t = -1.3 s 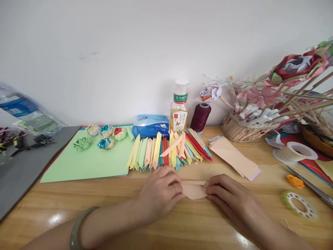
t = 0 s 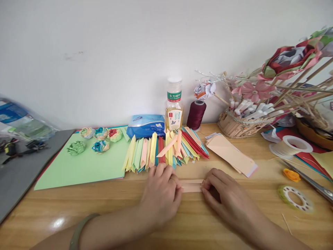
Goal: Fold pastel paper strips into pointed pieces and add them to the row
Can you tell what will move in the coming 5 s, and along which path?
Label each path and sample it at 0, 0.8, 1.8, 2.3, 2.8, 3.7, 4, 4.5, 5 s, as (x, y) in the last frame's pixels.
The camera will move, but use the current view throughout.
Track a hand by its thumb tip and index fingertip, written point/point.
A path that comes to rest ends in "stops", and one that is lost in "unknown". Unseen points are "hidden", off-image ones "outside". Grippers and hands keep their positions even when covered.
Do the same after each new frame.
peach paper strip: (191, 185) (187, 180) (191, 193) (192, 191) (191, 191) (189, 202) (195, 204) (205, 210) (161, 142)
left hand: (179, 185)/(177, 189) (183, 186)/(191, 183) (183, 198)/(186, 202) (183, 191)/(184, 199) (178, 188)/(180, 193) (195, 199)/(192, 204) (200, 208)/(196, 208) (195, 211)/(200, 213) (157, 156)/(156, 149)
right hand: (205, 186)/(206, 193) (204, 199)/(189, 185) (214, 203)/(196, 197) (203, 187)/(203, 195) (201, 182)/(203, 189) (200, 203)/(195, 210) (206, 206)/(202, 217) (225, 210)/(223, 224) (264, 169)/(246, 173)

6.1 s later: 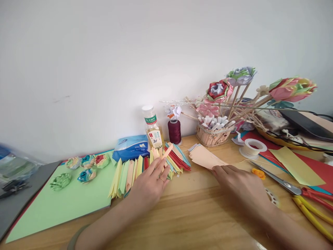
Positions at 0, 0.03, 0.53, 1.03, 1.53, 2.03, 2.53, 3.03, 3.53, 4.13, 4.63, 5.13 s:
peach paper strip: (166, 153) (166, 153) (164, 151) (159, 157) stops
peach paper strip: (208, 159) (208, 159) (207, 159) (196, 175) (186, 214) (190, 207) (190, 208) (190, 208) (189, 207) (187, 207) (189, 208) (193, 205)
left hand: (168, 178)/(170, 167) (167, 178)/(169, 167) (175, 183)/(177, 169) (185, 194)/(180, 182) (178, 218)/(178, 228) (172, 212)/(175, 219) (170, 212)/(173, 213) (168, 211)/(173, 216) (169, 212)/(183, 211) (167, 220)/(178, 208) (178, 229)/(186, 213) (174, 226)/(185, 213)
right hand: (223, 173)/(221, 179) (221, 172)/(221, 179) (212, 170)/(214, 176) (218, 187)/(205, 180) (204, 221)/(197, 222) (204, 202)/(207, 207) (205, 201)/(205, 199) (204, 199)/(206, 200) (203, 198)/(209, 201) (202, 198)/(208, 202) (203, 197)/(208, 202) (206, 196)/(207, 202)

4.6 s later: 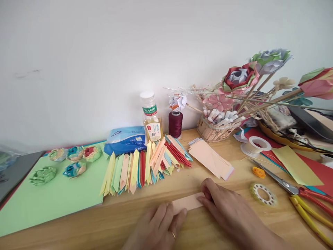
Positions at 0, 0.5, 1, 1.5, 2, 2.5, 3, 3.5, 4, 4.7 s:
peach paper strip: (187, 203) (191, 202) (192, 204) (211, 196) (186, 204) (185, 205) (185, 205) (199, 196) (180, 199) (192, 200)
left hand: (175, 223)/(184, 209) (172, 225)/(183, 210) (175, 230)/(181, 212) (168, 236)/(173, 216) (171, 241)/(184, 220) (168, 246)/(179, 222) (164, 249)/(175, 227) outside/(189, 228) (172, 244)/(184, 221) (172, 242)/(182, 221)
right hand: (202, 194)/(207, 199) (206, 193)/(207, 199) outside/(176, 220) (219, 240)/(207, 205) outside/(191, 208) (213, 235)/(205, 204) (212, 225)/(206, 195) (206, 213)/(207, 219) (197, 221)/(182, 219) (192, 221)/(192, 225)

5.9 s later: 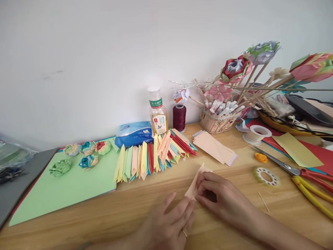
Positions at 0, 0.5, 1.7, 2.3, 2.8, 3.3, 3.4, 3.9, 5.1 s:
peach paper strip: (196, 185) (194, 186) (209, 216) (209, 218) (209, 218) (209, 213) (209, 214) (199, 179) (196, 181)
left hand: (187, 222)/(196, 212) (192, 219)/(196, 210) (183, 210)/(191, 195) (182, 212)/(192, 195) (183, 212)/(192, 195) (180, 210)/(191, 195) (178, 209)/(191, 195) (180, 211)/(197, 199) (183, 210)/(192, 199)
right hand: (199, 192)/(203, 202) (202, 191)/(201, 198) (200, 186)/(197, 192) (201, 196)/(199, 200) (201, 196)/(196, 196) (221, 192)/(220, 204) (225, 197)/(221, 208) (211, 190)/(208, 197) (203, 191)/(203, 199)

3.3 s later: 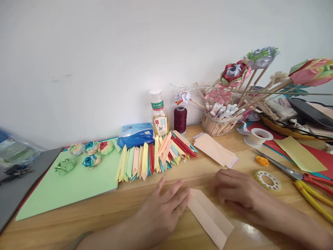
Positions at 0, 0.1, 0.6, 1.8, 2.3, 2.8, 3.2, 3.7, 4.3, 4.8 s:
peach paper strip: (208, 215) (208, 215) (198, 181) (196, 183) (196, 182) (195, 182) (194, 189) (206, 211) stops
left hand: (179, 211)/(190, 196) (177, 209)/(190, 196) (179, 211)/(195, 200) (182, 211)/(191, 200) (186, 209)/(193, 198) (185, 208)/(192, 197) (186, 208)/(190, 195) (183, 206)/(192, 198) (181, 204)/(191, 194) (179, 204)/(192, 195)
right hand: (220, 194)/(219, 206) (224, 199)/(220, 210) (210, 192)/(208, 199) (203, 192)/(202, 200) (201, 190)/(201, 197) (203, 192)/(200, 197) (206, 216)/(195, 215) (200, 186)/(200, 190) (201, 192)/(196, 196) (202, 195)/(197, 199)

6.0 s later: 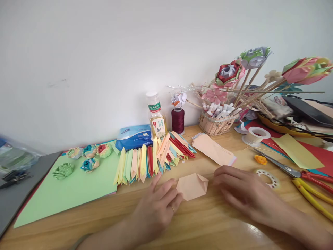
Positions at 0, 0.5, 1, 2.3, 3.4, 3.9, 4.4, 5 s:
left hand: (176, 200)/(183, 195) (183, 200)/(181, 200) (179, 193)/(180, 200) (178, 192)/(180, 198) (187, 196)/(195, 194) (180, 213)/(189, 203) (179, 210)/(187, 200) (177, 206)/(185, 202)
right hand: (222, 186)/(212, 189) (208, 191)/(199, 189) (206, 191)/(202, 193) (203, 186)/(204, 193) (202, 185)/(204, 191) (204, 185)/(206, 192) (205, 193)/(198, 196) (214, 190)/(202, 195)

